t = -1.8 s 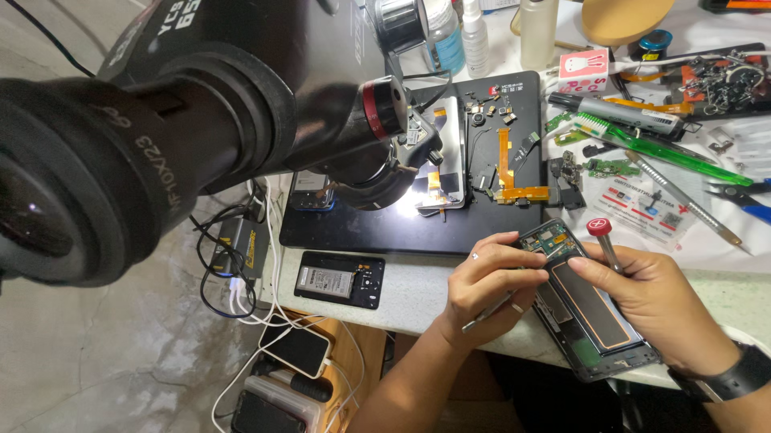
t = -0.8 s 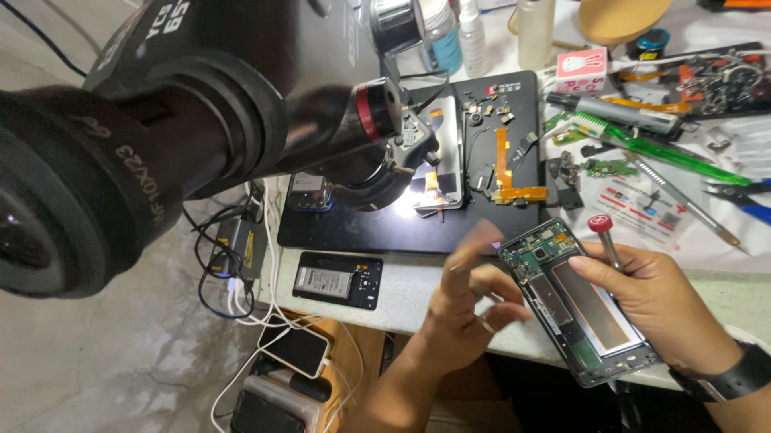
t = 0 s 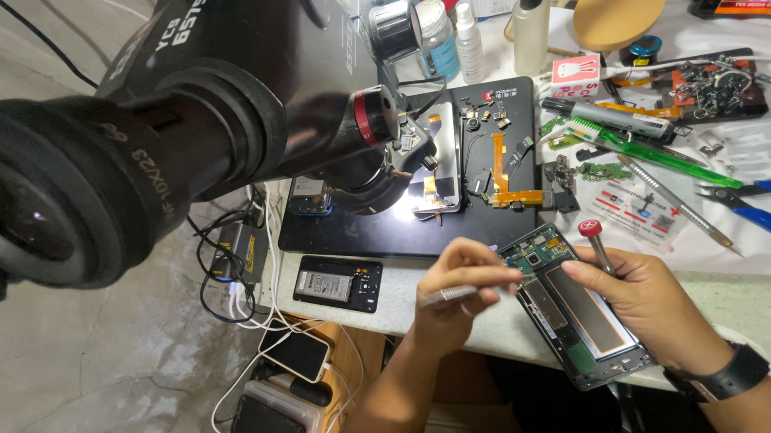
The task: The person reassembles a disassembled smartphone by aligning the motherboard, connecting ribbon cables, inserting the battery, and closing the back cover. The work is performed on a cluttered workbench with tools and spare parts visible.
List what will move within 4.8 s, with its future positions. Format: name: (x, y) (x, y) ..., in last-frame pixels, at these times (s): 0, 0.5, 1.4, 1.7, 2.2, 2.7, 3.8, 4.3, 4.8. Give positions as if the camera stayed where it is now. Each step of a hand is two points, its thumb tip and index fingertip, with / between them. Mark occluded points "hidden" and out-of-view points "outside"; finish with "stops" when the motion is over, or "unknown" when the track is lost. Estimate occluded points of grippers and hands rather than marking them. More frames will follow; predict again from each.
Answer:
opened smartphone with exposed motherboard: (571, 308) (573, 307) (575, 307) (575, 308) (576, 310) (576, 312) (574, 311) (587, 280) (577, 265)
red-capped precision screwdriver: (600, 253) (597, 255) (596, 257) (595, 257) (596, 257) (595, 257) (595, 257) (645, 235) (657, 236)
thin metal pry tool: (464, 291) (486, 296) (496, 303) (495, 304) (493, 306) (492, 313) (491, 312) (459, 287) (506, 293)
left hand: (497, 297)/(510, 276) (527, 276)/(519, 269) (527, 289)/(531, 281) (529, 285)/(533, 279) (529, 289)/(531, 282) (523, 293)/(533, 284) (529, 287)/(534, 283) (482, 267)/(491, 258) (558, 305)/(539, 264)
right hand: (576, 270)/(559, 264) (572, 270)/(554, 264) (573, 269)/(557, 273) (573, 270)/(556, 272) (573, 271)/(558, 275) (573, 271)/(557, 272) (572, 272)/(557, 273) (618, 248)/(603, 239) (613, 249)/(601, 230)

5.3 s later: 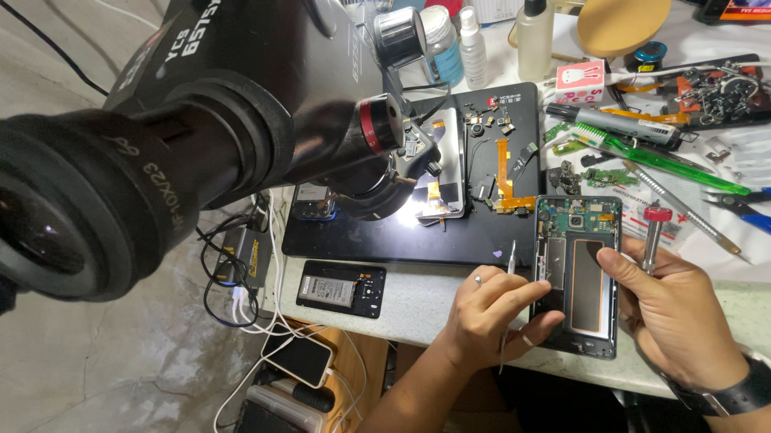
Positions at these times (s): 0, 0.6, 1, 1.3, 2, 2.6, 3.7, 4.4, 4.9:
opened smartphone with exposed motherboard: (575, 275) (586, 291) (587, 295) (586, 295) (591, 299) (590, 304) (588, 262) (566, 277) (564, 255)
red-capped precision screwdriver: (652, 242) (646, 237) (647, 237) (644, 237) (647, 237) (637, 238) (663, 238) (662, 227) (674, 222)
thin metal pry tool: (506, 304) (512, 312) (512, 315) (511, 315) (500, 303) (496, 289) (516, 278) (462, 248) (461, 245)
left hand: (557, 315)/(544, 286) (551, 313)/(552, 298) (549, 311)/(553, 300) (550, 310)/(551, 300) (519, 293)/(535, 278) (513, 285)/(515, 272) (530, 288)/(522, 298) (466, 252)/(485, 270) (478, 259)/(497, 256)
right hand: (610, 254)/(597, 244) (623, 239)/(600, 247) (630, 243)/(605, 251) (630, 246)/(607, 256) (629, 245)/(601, 248) (619, 244)/(592, 261) (646, 236)/(621, 247) (626, 241)/(617, 243) (643, 236)/(637, 235)

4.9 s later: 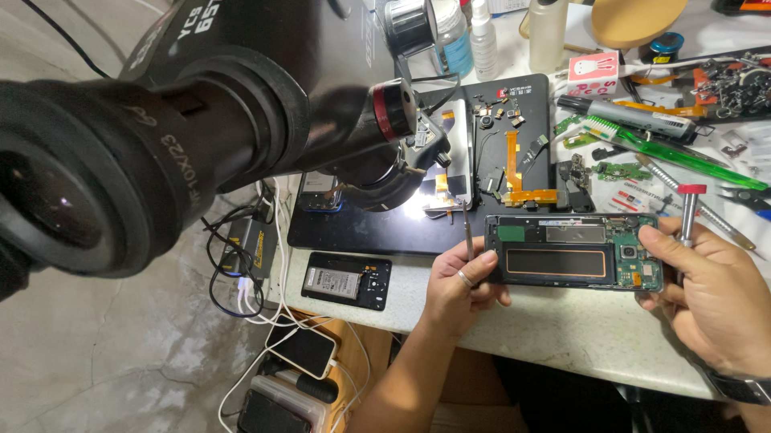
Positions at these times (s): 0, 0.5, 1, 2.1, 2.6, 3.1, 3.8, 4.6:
opened smartphone with exposed motherboard: (573, 251) (573, 253) (578, 242) (579, 239) (581, 240) (584, 238) (572, 257) (578, 260)
red-capped precision screwdriver: (688, 219) (687, 220) (701, 216) (711, 213) (715, 209) (712, 208) (686, 218) (690, 213)
thin metal pry tool: (469, 239) (467, 239) (467, 239) (461, 241) (462, 241) (462, 247) (446, 247) (442, 251)
left hand: (486, 254)/(504, 251) (483, 253)/(503, 255) (485, 251)/(507, 235) (481, 247)/(501, 250) (482, 250)/(504, 249) (493, 258)/(511, 247) (488, 259)/(485, 229) (480, 265)/(499, 254)
right hand: (655, 233)/(648, 231) (652, 234)/(648, 233) (662, 226)/(653, 223) (673, 224)/(648, 219) (673, 223)/(652, 220) (695, 215)/(672, 230) (651, 227)/(644, 227) (668, 219)/(654, 234)

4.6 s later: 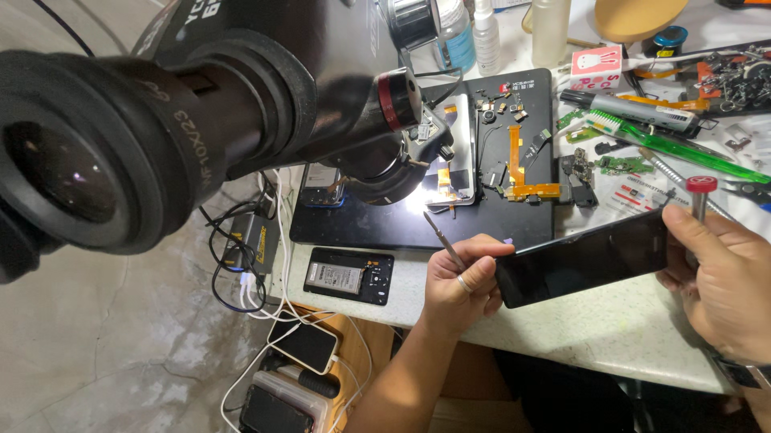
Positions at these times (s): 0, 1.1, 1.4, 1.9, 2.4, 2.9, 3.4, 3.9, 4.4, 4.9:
opened smartphone with exposed motherboard: (584, 257) (603, 262) (605, 260) (611, 260) (618, 258) (627, 260) (625, 262) (626, 265) (622, 268) (598, 257)
red-capped precision screwdriver: (699, 210) (736, 201) (745, 201) (751, 200) (761, 201) (766, 203) (760, 207) (763, 211) (747, 212) (745, 219)
thin metal pry tool: (447, 247) (457, 248) (458, 248) (459, 251) (465, 253) (486, 275) (494, 277) (500, 277) (505, 272) (487, 261)
left hand: (485, 261)/(504, 250) (499, 265)/(512, 244) (501, 265)/(513, 245) (508, 274)/(517, 255) (511, 272)/(520, 257) (529, 297)/(541, 288) (535, 302)/(543, 295) (539, 309)/(543, 304) (541, 296)/(547, 275) (520, 275)/(535, 255)
right hand: (675, 217)/(661, 232) (685, 211)/(672, 239) (698, 213)/(676, 233) (706, 212)/(689, 221) (707, 209)/(682, 223) (713, 207)/(681, 215) (702, 210)/(672, 216) (709, 212)/(679, 216) (689, 212)/(666, 217) (680, 240)/(652, 200)

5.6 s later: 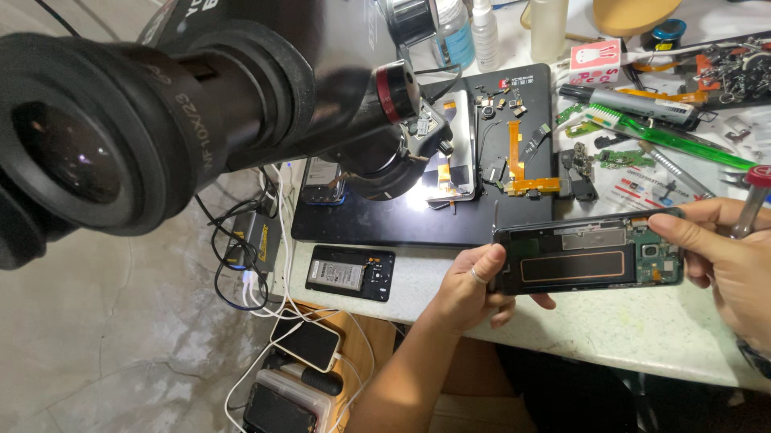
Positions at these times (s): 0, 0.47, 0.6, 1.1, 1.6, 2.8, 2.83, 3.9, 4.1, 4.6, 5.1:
opened smartphone with exposed motherboard: (587, 254) (589, 251) (586, 252) (589, 258) (586, 291) (580, 297) stops
red-capped precision screwdriver: (748, 209) (743, 208) (724, 209) (713, 210) (659, 245) (640, 249) stops
thin metal pry tool: (494, 238) (488, 235) (485, 234) (490, 234) (497, 257) (561, 323) (562, 322) (574, 326) stops
left hand: (492, 241)/(536, 263) (498, 243)/(527, 256) (497, 241)/(522, 255) (501, 244)/(523, 260) (511, 275)/(496, 292) (586, 317)/(583, 302) (586, 316)/(583, 302) (588, 320)/(590, 306) (586, 323)/(593, 308) (587, 325)/(593, 313) (589, 320)/(592, 302)
right hand: (661, 219)/(665, 225) (659, 217)/(660, 224) (652, 231)/(656, 234) (646, 223)/(649, 236) (636, 269)/(632, 265) (620, 271)/(619, 266) stops

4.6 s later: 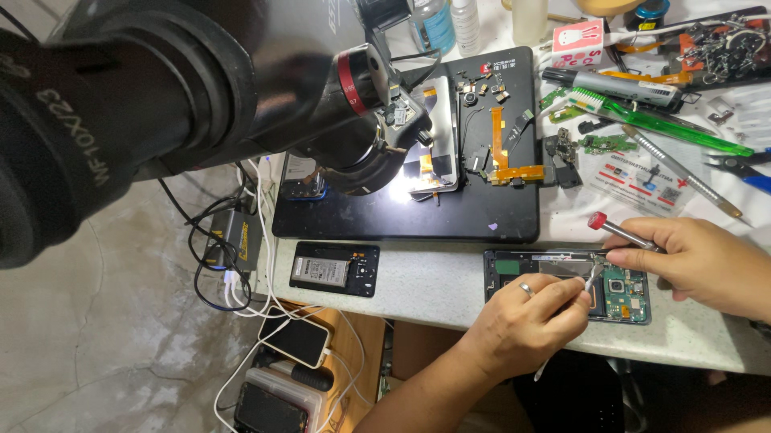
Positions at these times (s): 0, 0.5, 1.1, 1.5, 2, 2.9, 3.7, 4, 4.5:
opened smartphone with exposed motherboard: (571, 284) (571, 284) (569, 284) (563, 292) (565, 300) stops
red-capped precision screwdriver: (628, 235) (627, 235) (626, 236) (625, 248) (622, 257) (597, 277) (593, 266) (606, 258) (602, 270)
thin metal pry tool: (569, 318) (565, 317) (558, 330) (496, 304) (488, 314) stops
left hand: (578, 313)/(583, 301) (580, 309)/(582, 290) (577, 315)/(578, 303) (526, 333)/(509, 301) (522, 331)/(501, 307) stops
right hand: (608, 258)/(606, 251) (608, 258)/(606, 250) (605, 258)/(606, 254) (609, 269)/(610, 259) (608, 287)/(613, 271) (614, 287)/(596, 267) (598, 281)/(599, 261) (604, 273)/(597, 263) (614, 282)/(595, 267)

